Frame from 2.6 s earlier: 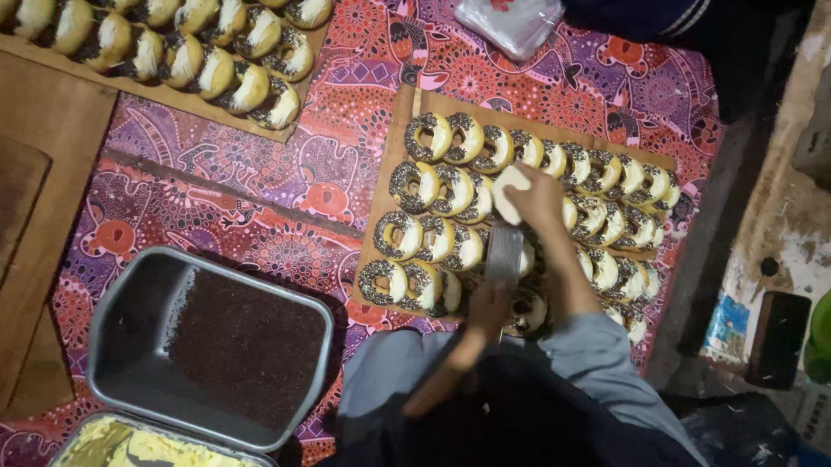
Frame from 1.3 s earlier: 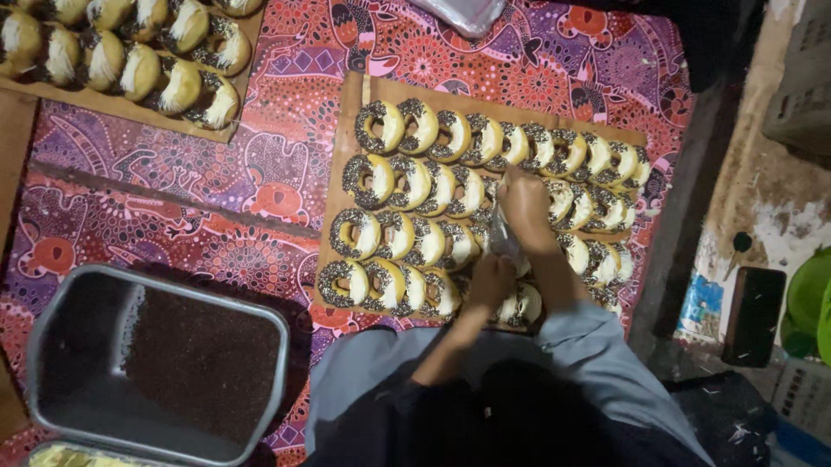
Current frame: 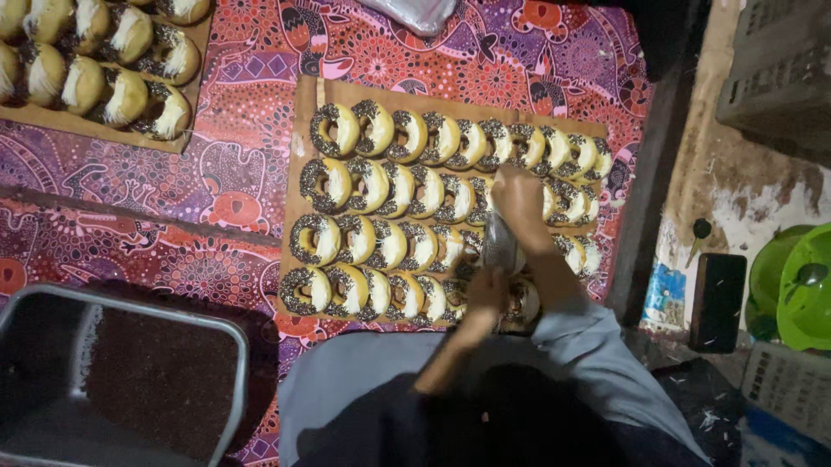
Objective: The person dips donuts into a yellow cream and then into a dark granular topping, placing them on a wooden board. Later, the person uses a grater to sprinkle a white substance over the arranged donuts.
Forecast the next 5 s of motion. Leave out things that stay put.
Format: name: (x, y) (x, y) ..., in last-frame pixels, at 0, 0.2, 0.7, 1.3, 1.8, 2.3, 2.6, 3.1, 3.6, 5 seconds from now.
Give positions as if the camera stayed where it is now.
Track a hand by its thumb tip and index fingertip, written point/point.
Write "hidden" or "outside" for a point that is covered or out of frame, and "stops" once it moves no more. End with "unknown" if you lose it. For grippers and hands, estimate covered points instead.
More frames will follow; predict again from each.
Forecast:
metal hand grater: (500, 241) (514, 244) (511, 223) (529, 214) (541, 232) (555, 201) (559, 213) (588, 219) (579, 207) (396, 335)
white cheese block: (495, 192) (533, 191) (511, 192) (561, 194) (576, 193) (591, 191) (604, 189) (627, 186) (592, 189) (523, 285)
left hand: (504, 274)/(507, 281) (513, 281)/(513, 293) (521, 242)/(521, 257) (540, 252)/(537, 254) (548, 264)/(549, 276) (556, 239)/(554, 250) (562, 241)/(563, 252) (586, 253)/(579, 262) (585, 224)/(581, 236) (404, 361)/(414, 371)
right hand: (501, 182)/(502, 166) (529, 181)/(541, 163) (515, 179)/(517, 170) (559, 183)/(570, 168) (553, 176)/(553, 170) (591, 179)/(601, 166) (574, 172)/(579, 164) (630, 171)/(642, 161) (597, 173)/(599, 168) (533, 274)/(526, 259)

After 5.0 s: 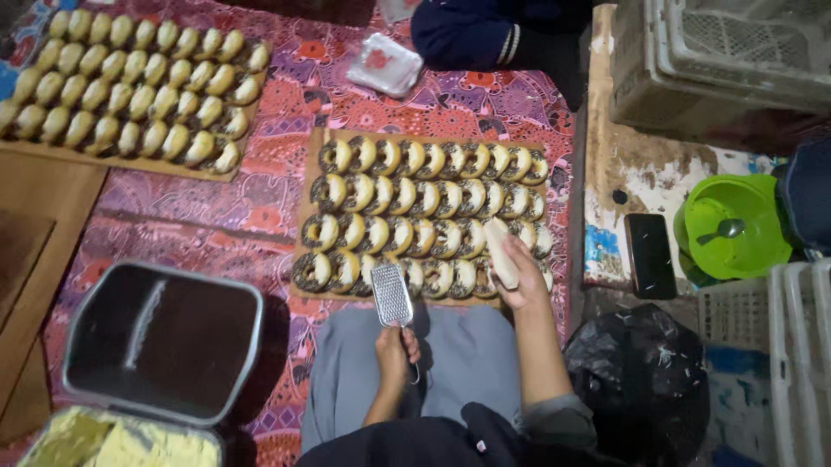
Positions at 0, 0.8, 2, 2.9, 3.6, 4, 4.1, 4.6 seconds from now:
metal hand grater: (391, 294) (365, 178) (392, 165) (414, 191) (428, 184) (433, 206) (438, 191) (446, 201)
white cheese block: (500, 253) (373, 171) (397, 160) hidden hidden (448, 161) (455, 163) (442, 166)
left hand: (395, 319)/(403, 328) (369, 200)/(371, 207) (395, 186)/(401, 188) (417, 209)/(422, 216) (434, 201)/(436, 209) (433, 229)/(435, 242) (440, 212)/(441, 219) (445, 224)/(446, 234)
right hand: (508, 240)/(504, 232) (370, 169)/(377, 152) (396, 151)/(402, 150) (409, 148)/(410, 148) (424, 147)/(426, 144) (443, 151)/(450, 149) (449, 152)/(455, 148) (447, 154)/(449, 155)

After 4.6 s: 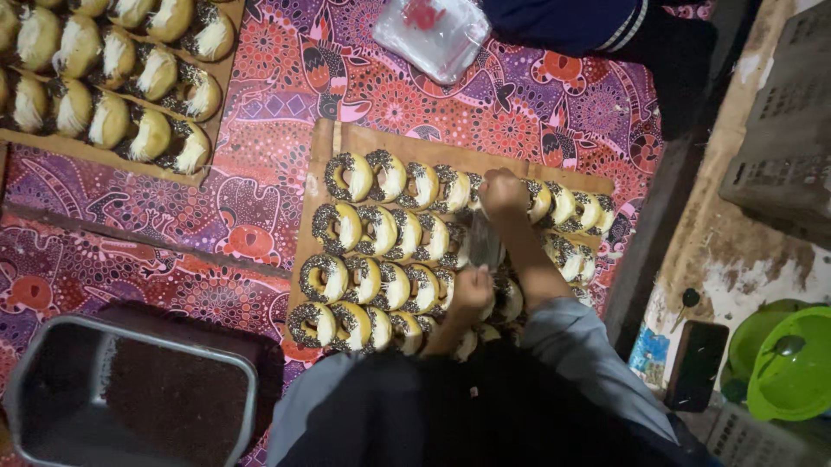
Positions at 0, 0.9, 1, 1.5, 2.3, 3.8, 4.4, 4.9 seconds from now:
metal hand grater: (484, 239) (452, 221) (451, 222) (437, 277) (358, 230) (510, 221) (522, 259) (520, 220)
white cheese block: (489, 212) (459, 215) (459, 217) (478, 211) (541, 274) (518, 194) (568, 221) (532, 196)
left hand: (484, 269)/(485, 280) (456, 247)/(463, 248) (457, 250)/(466, 247) (437, 300)/(441, 305) (369, 264)/(370, 265) (515, 254)/(516, 261) (525, 288)/(523, 307) (529, 244)/(529, 248)
right hand: (488, 180)/(490, 180) (461, 205)/(462, 195) (461, 200)/(465, 197) (472, 196)/(478, 186) (561, 273)/(554, 262) (522, 195)/(524, 187) (559, 210)/(562, 201) (532, 197)/(537, 192)

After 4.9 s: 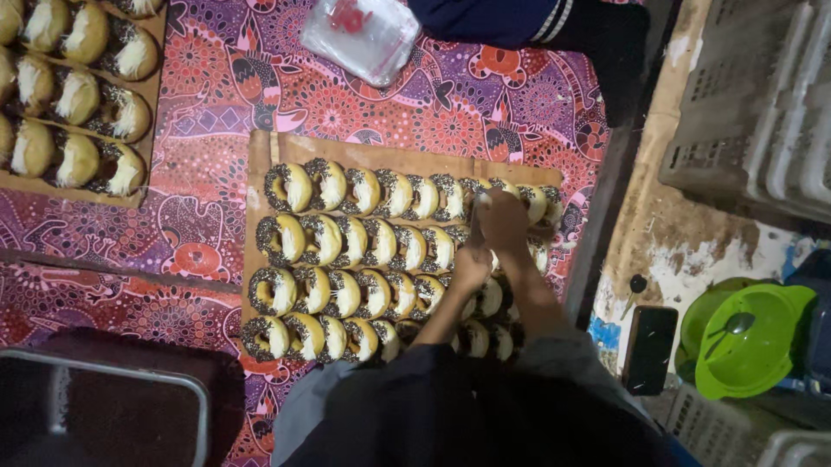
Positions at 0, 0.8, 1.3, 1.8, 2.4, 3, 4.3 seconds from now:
metal hand grater: (476, 226) (464, 310) (449, 315) (462, 437) outside outside outside
white cheese block: (483, 201) (520, 213) (557, 326) outside outside outside outside
left hand: (487, 248)/(488, 253) (466, 334)/(465, 348) (453, 351)/(454, 360) (464, 466)/outside outside outside outside
right hand: (482, 202)/(488, 197) (517, 200)/(519, 196) (574, 338)/(574, 302) outside outside outside outside

